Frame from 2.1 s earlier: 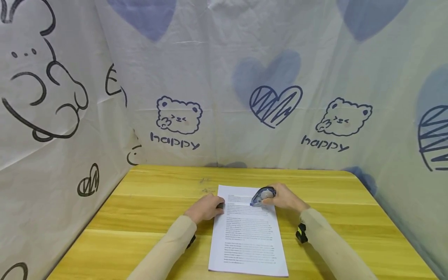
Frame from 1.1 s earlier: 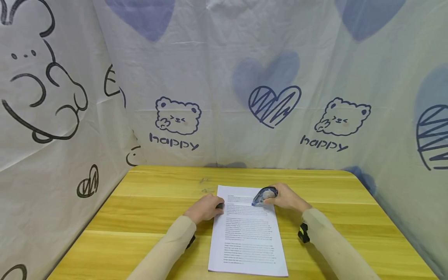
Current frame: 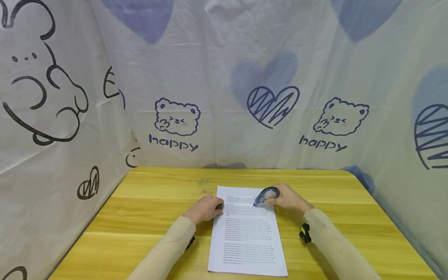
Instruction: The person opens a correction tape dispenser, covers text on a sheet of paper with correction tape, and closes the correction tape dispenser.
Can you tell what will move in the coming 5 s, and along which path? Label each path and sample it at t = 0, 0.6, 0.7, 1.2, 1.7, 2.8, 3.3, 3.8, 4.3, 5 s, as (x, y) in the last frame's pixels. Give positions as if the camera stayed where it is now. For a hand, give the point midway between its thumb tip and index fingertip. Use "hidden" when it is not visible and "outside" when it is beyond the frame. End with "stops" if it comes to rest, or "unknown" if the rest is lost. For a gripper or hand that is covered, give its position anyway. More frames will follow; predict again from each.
blue correction tape dispenser: (267, 196) (267, 196) (267, 196) (268, 193) (267, 193) (259, 191) (252, 195) (251, 193) (248, 195) (245, 195)
printed sheet of white paper: (246, 228) (246, 228) (246, 228) (246, 228) (247, 227) (245, 218) (246, 213) stops
left hand: (222, 208) (222, 207) (222, 207) (223, 207) (223, 208) (222, 200) (222, 195) (222, 195) (224, 201) (224, 201)
right hand: (262, 197) (262, 197) (262, 197) (263, 196) (261, 195) (254, 194) (247, 196) (245, 195) (243, 194) (240, 195)

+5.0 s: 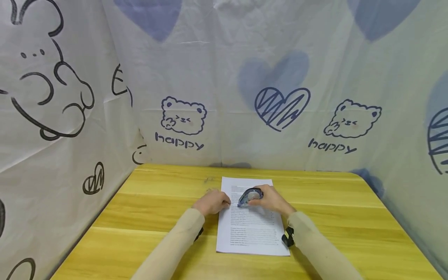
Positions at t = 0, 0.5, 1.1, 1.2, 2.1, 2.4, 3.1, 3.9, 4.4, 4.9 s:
blue correction tape dispenser: (251, 196) (250, 197) (249, 196) (250, 197) (252, 197) (254, 197) (257, 197) (260, 197) (262, 197) (264, 197)
right hand: (245, 197) (244, 198) (244, 198) (244, 198) (247, 198) (248, 198) (251, 198) (255, 198) (257, 198) (259, 198)

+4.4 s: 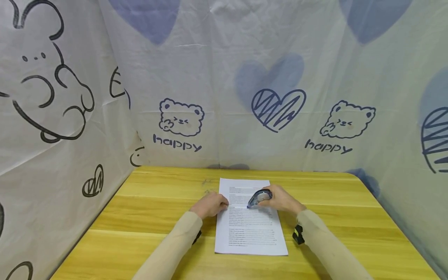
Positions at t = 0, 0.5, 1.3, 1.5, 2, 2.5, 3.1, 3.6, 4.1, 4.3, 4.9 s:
blue correction tape dispenser: (260, 198) (262, 198) (266, 198) (267, 198) (268, 198) (269, 198) (269, 198) (269, 198) (270, 195) stops
right hand: (254, 199) (256, 199) (260, 199) (261, 198) (262, 198) stops

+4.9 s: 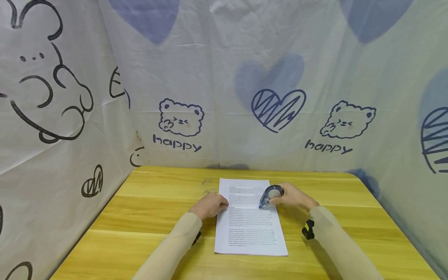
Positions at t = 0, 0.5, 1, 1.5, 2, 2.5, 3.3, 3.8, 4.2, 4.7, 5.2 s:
blue correction tape dispenser: (272, 195) (273, 192) (265, 193) (249, 201) (249, 207) (251, 204) (250, 201) (250, 200) (250, 201) (247, 205) (249, 207)
printed sheet of white paper: (249, 215) (249, 215) (249, 215) (249, 215) (249, 216) (247, 212) (247, 205) stops
right hand: (266, 196) (266, 194) (258, 196) (244, 200) (243, 206) (246, 205) (245, 201) (244, 201) (245, 203) (243, 206) (244, 208)

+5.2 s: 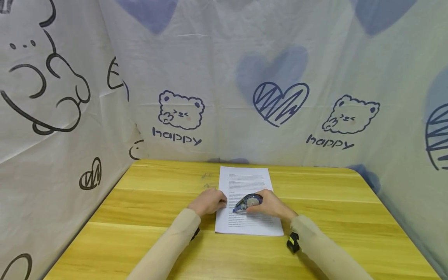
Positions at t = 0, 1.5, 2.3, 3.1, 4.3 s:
right hand: (243, 203) (245, 205) (245, 204) (248, 205) (253, 205)

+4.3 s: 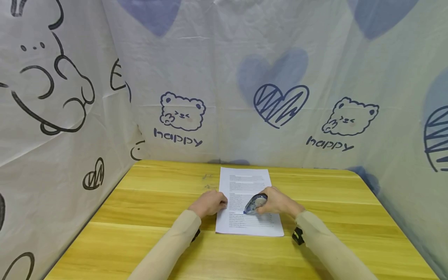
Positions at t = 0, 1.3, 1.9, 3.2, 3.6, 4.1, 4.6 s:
blue correction tape dispenser: (255, 203) (261, 203) (263, 204) (268, 203) stops
right hand: (253, 206) (258, 205) (261, 206) (265, 206) (267, 206) (268, 206) (265, 203)

